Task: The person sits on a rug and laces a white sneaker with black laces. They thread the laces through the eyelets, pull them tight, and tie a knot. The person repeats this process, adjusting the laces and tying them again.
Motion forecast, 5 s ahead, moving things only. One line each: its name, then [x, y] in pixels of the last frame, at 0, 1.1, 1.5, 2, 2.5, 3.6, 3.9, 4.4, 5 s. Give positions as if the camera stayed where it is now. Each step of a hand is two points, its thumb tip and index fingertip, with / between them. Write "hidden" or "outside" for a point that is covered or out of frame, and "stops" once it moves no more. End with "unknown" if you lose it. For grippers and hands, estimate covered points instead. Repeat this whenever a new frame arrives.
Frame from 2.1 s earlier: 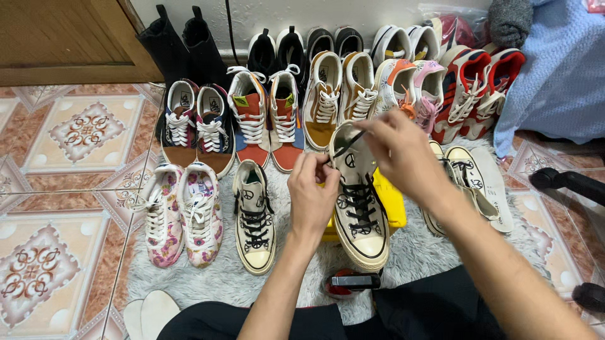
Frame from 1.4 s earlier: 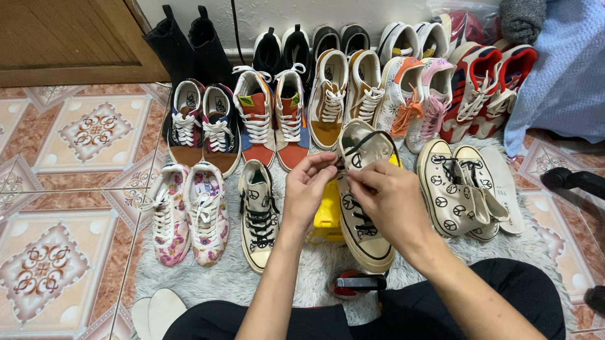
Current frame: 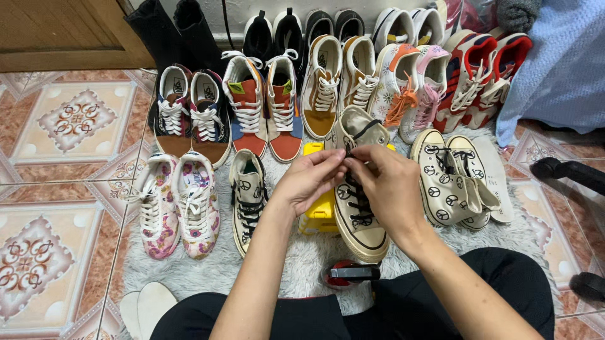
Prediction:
black shoelace: [355, 179] [350, 166] [349, 169] [359, 178] stops
left hand: [342, 154]/[344, 154] [176, 139]/[186, 139] [189, 157]/[198, 158] [240, 154]/[232, 140] [335, 153]/[341, 148] [336, 153]/[336, 146] [338, 150]/[340, 146] [338, 149]/[338, 142] [335, 154]/[330, 136]
right hand: [348, 160]/[351, 154] [364, 147]/[370, 146] [358, 147]/[369, 153] [365, 138]/[361, 139] [352, 149]/[360, 147] [351, 154]/[350, 151] [356, 153]/[361, 156] [349, 134]/[357, 142] [366, 145]/[361, 150]

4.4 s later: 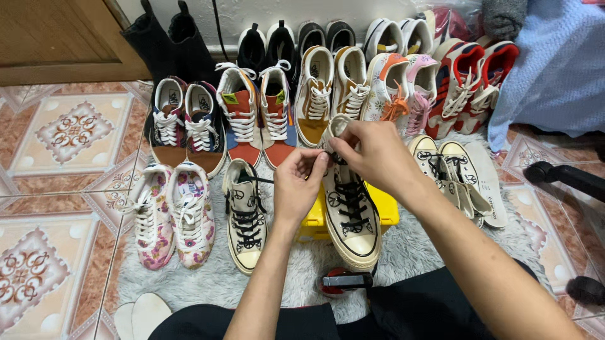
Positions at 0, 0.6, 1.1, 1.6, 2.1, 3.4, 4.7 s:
left hand: [325, 156]/[325, 150] [322, 161]/[317, 144] [324, 160]/[327, 157] [324, 155]/[329, 152] [327, 148]/[325, 150] [326, 151]/[321, 148] [311, 151]/[302, 134]
right hand: [333, 141]/[342, 149] [351, 152]/[347, 157] [338, 159]/[337, 166] [339, 155]/[339, 152] [342, 151]/[345, 153] [347, 144]/[337, 159] [354, 198]/[362, 179]

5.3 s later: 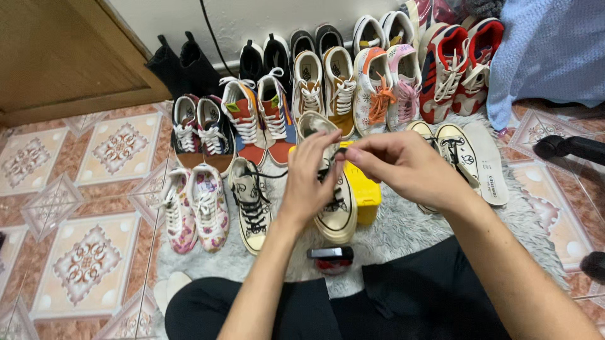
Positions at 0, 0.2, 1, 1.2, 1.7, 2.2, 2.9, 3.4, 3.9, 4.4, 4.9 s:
black shoelace: [336, 168] [325, 165] [325, 176] [323, 180] [328, 177] [325, 178] [327, 176] [326, 173] [350, 154] [341, 163] [347, 154]
left hand: [343, 161]/[342, 131] [292, 146]/[312, 130] [311, 193]/[300, 164] [326, 169]/[321, 146] [324, 153]/[324, 153] [326, 149]/[322, 153] [338, 166]/[322, 150] [328, 175]/[309, 167] [340, 153]/[325, 138] [344, 151]/[341, 136] [347, 142]/[348, 132]
right hand: [349, 160]/[337, 166] [367, 164]/[347, 157] [347, 166]/[340, 152] [327, 161]/[324, 151] [340, 160]/[337, 151] [333, 157]/[331, 147] [347, 154]/[343, 146] [510, 128]/[512, 128] [488, 103]/[498, 113] [351, 145]/[347, 136] [358, 140]/[360, 133]

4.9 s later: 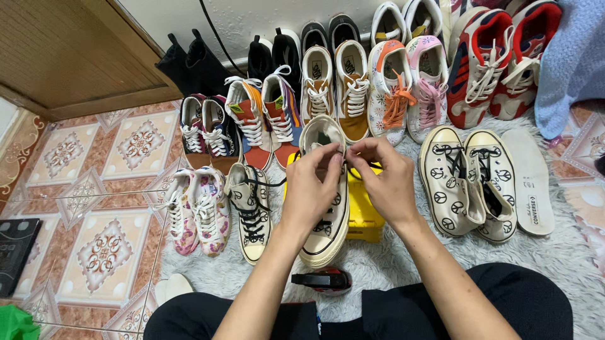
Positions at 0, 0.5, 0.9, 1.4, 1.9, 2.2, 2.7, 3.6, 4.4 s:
black shoelace: [340, 170] [331, 180] [308, 168] [303, 172] [298, 175] [304, 178] [322, 172] [326, 166] [323, 167]
left hand: [337, 157]/[341, 145] [329, 154]/[332, 153] [104, 128]/[116, 128] [115, 187]/[122, 188] [68, 173]/[85, 178] [166, 186]/[162, 185] [327, 170]/[326, 168] [324, 164]/[322, 163] [324, 163]/[324, 163]
right hand: [352, 155]/[354, 147] [332, 165]/[329, 142] [340, 168]/[341, 148] [322, 175]/[330, 153] [336, 166]/[328, 157] [341, 164]/[334, 156] [336, 165]/[336, 154] [333, 157]/[330, 158] [335, 158]/[333, 156]

